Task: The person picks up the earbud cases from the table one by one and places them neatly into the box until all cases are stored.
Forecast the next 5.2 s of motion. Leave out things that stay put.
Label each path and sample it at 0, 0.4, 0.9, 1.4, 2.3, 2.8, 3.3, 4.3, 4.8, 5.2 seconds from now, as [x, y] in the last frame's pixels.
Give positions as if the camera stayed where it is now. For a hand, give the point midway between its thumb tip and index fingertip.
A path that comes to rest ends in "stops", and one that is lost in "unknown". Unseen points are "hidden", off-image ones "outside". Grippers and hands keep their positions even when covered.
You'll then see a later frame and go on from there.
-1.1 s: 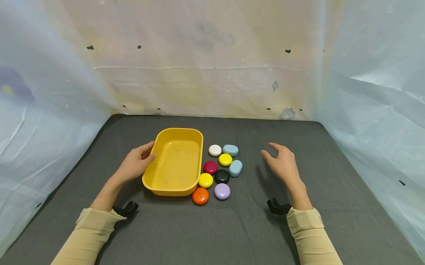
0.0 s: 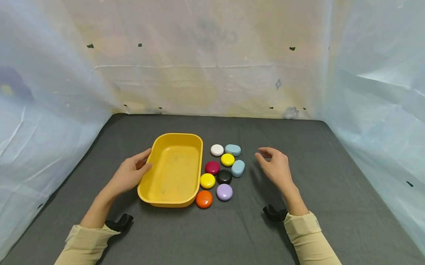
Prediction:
round purple earbud case: [224, 192] [224, 192] [224, 192] [224, 192] [224, 192] [225, 194] [225, 195] [224, 195] [225, 189] [225, 178]
right hand: [255, 152] [252, 153] [239, 162] [231, 180] [220, 191] [221, 194] [220, 197] [220, 198] [221, 191] [221, 180]

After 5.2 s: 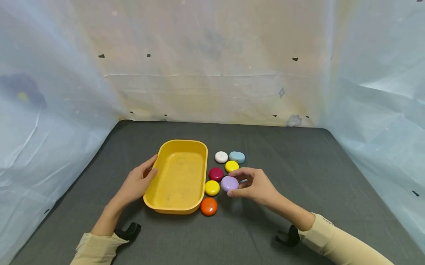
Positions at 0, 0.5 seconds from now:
round purple earbud case: [230, 184] [224, 176]
right hand: [226, 186] [220, 178]

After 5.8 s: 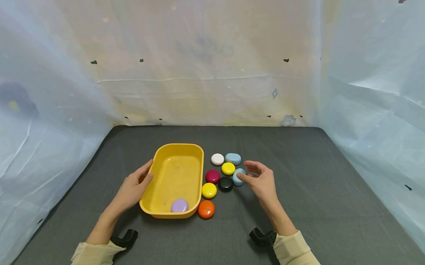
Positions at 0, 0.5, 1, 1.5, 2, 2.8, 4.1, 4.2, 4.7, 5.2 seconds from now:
right hand: [238, 170] [240, 170] [240, 171] [240, 172] [239, 173] [237, 177] stops

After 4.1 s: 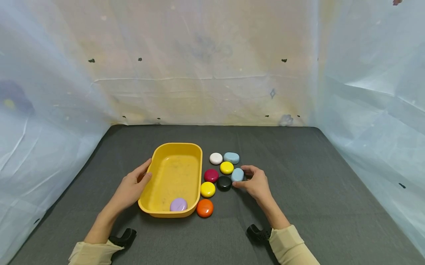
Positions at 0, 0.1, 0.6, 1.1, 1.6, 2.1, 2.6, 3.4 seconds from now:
oval light blue earbud case: [237, 175] [237, 175] [238, 175] [239, 174] [239, 174] [239, 172] [234, 170] [214, 170]
right hand: [235, 177] [235, 177] [235, 176] [236, 175] [236, 175] [236, 173] [231, 171] [210, 171]

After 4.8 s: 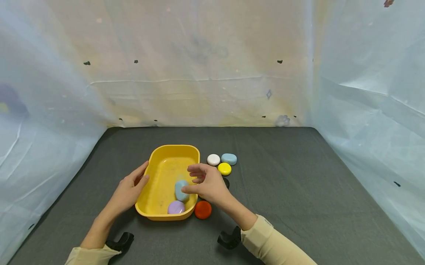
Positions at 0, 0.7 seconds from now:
oval light blue earbud case: [182, 191] [188, 170]
right hand: [181, 179] [198, 169]

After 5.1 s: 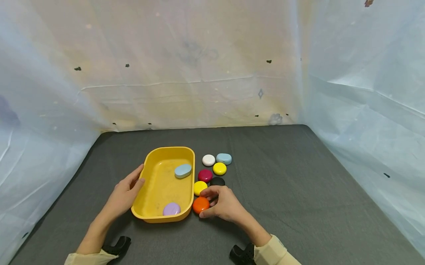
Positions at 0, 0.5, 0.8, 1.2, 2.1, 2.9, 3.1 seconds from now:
round orange earbud case: [201, 205] [202, 203] [202, 202] [202, 199] [204, 194] [202, 186] [196, 184]
right hand: [197, 206] [198, 204] [197, 202] [198, 200] [200, 194] [197, 188] [191, 185]

